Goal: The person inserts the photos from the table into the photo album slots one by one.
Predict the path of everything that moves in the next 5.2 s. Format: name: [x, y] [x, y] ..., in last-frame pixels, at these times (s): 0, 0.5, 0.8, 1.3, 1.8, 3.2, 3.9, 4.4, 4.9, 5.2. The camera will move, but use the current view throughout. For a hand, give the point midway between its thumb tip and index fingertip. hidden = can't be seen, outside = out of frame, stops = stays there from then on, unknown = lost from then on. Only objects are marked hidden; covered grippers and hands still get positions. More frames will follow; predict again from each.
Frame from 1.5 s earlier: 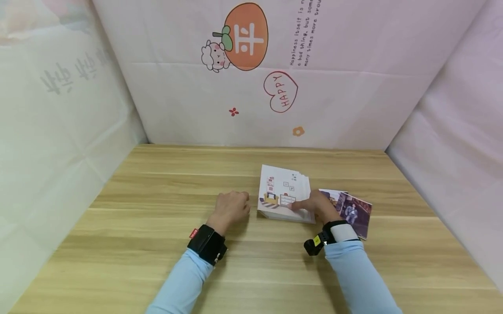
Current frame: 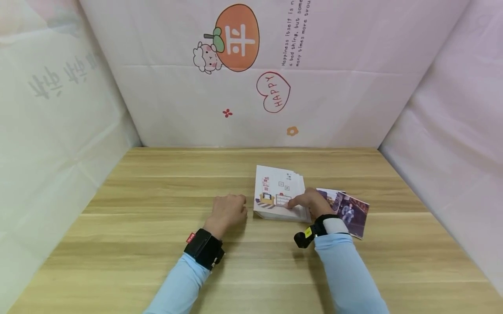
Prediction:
white illustrated photo album: [280, 193] [278, 192] [278, 193] [278, 193] [275, 193] [273, 188] [267, 208] [267, 217] stops
left hand: [248, 210] [247, 208] [248, 210] [247, 208] [252, 208] [240, 204] [231, 219] [228, 223] [228, 227] [227, 228]
right hand: [302, 201] [297, 198] [296, 199] [296, 198] [295, 199] [293, 194] [289, 216] [290, 224] [294, 230] [293, 230]

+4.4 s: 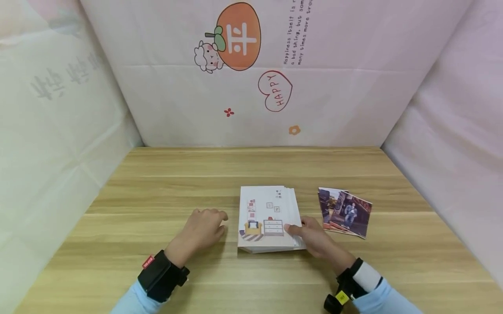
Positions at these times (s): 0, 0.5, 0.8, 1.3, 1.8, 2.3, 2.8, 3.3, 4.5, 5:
left hand: [230, 223] [230, 227] [229, 228] [249, 234] [258, 247] [260, 241] [262, 240] [277, 239] [294, 234] [273, 224]
right hand: [292, 224] [296, 230] [295, 230] [297, 228] [298, 239] stops

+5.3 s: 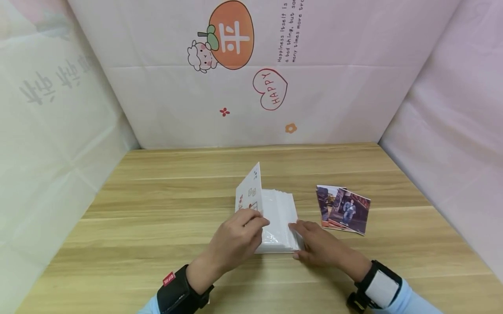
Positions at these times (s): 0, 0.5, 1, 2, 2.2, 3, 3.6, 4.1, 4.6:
white illustrated photo album: [267, 217] [263, 217] [257, 217] [243, 219] stops
left hand: [268, 227] [246, 221] [220, 221] [198, 237] [200, 242] [204, 250] [201, 255] stops
right hand: [297, 239] [296, 238] [296, 239] [297, 239] [297, 239] [297, 239] [297, 239] [297, 239] [327, 214]

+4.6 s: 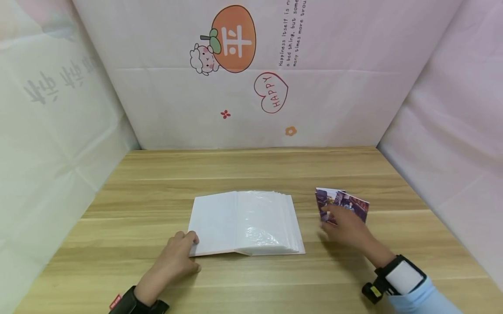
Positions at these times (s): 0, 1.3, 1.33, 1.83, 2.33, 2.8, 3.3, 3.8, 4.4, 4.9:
photo of a person in blue denim: [350, 212] [350, 216] [350, 216] [353, 218] [354, 213] [354, 215] [354, 204] [346, 194] [305, 182] [280, 171]
right hand: [327, 217] [363, 218] [364, 218] [367, 216] [371, 211] [374, 211] [371, 201] [364, 186] [320, 175] [295, 166]

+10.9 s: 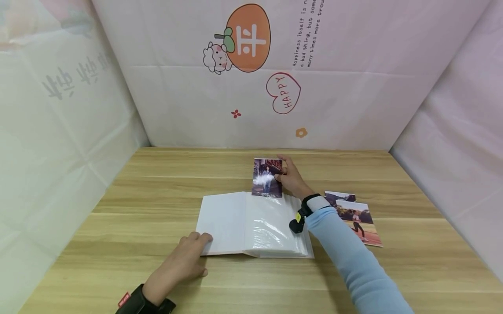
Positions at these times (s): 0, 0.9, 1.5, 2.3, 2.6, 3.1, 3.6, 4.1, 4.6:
photo of a person in blue denim: [267, 178] [266, 187] [267, 191] [267, 203] [267, 207] [266, 212] stops
right hand: [282, 165] [278, 175] [279, 178] [276, 184] [277, 187] [276, 188] [273, 193] [274, 194] [280, 190]

